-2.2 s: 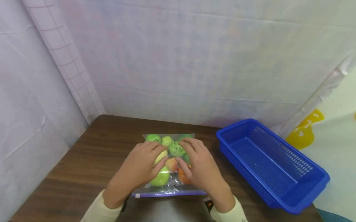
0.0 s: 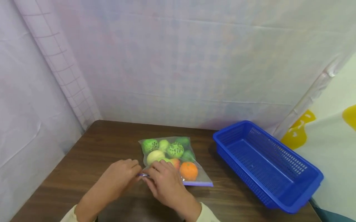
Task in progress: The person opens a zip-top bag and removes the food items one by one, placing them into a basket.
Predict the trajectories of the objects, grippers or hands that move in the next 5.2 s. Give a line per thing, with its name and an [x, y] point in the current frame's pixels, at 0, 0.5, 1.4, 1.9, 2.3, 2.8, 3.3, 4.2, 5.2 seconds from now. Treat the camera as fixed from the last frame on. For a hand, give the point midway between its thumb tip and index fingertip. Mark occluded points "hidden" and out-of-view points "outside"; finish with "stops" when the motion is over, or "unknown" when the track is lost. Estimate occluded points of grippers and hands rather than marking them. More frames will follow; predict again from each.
clear zip-top bag with purple seal: [172, 162] [175, 156] [175, 152] [173, 151] [170, 151] [168, 150] [167, 150] [163, 149] [162, 149]
left hand: [139, 177] [147, 166] [147, 161] [146, 161] [142, 158] [140, 155] [139, 153] [135, 151] [130, 149]
right hand: [142, 175] [149, 163] [154, 161] [160, 163] [164, 161] [168, 157] [171, 156] [176, 153] [184, 151]

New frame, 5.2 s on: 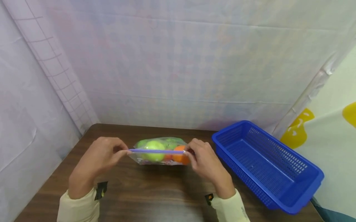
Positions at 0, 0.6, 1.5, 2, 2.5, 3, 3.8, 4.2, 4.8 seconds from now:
clear zip-top bag with purple seal: [161, 151] [159, 150] [160, 150] [159, 152] [163, 156] [166, 160] stops
green pear: [154, 151] [154, 151] [154, 151] [154, 151] [154, 151] [154, 151] [154, 151] [157, 175] [157, 176]
left hand: [128, 152] [125, 150] [122, 151] [132, 159] [159, 164] [160, 155] [160, 149] [161, 151] [161, 153]
right hand: [183, 152] [189, 149] [197, 147] [196, 148] [193, 150] [192, 155] [160, 170] [157, 177] [161, 180]

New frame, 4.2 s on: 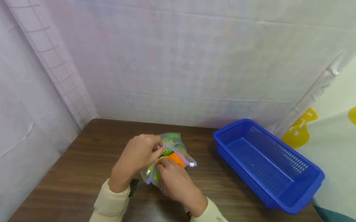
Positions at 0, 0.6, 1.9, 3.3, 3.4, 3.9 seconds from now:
clear zip-top bag with purple seal: [167, 157] [167, 159] [166, 158] [162, 163] stops
green pear: [157, 175] [157, 175] [159, 176] [176, 167] [179, 162] [201, 140]
right hand: [157, 174] [160, 177] [157, 175] [175, 165] [178, 161] [200, 139]

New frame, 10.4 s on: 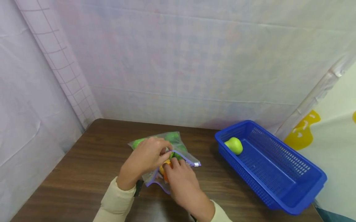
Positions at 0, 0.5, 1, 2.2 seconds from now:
orange: [170, 173] [174, 177] [186, 171] [221, 119]
right hand: [166, 174] [170, 176] [181, 172] [218, 120]

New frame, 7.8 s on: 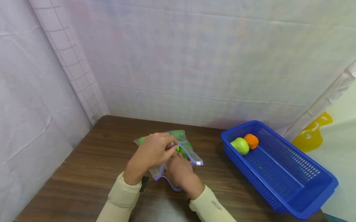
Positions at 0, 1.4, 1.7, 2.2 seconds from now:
right hand: [163, 162] [168, 164] stops

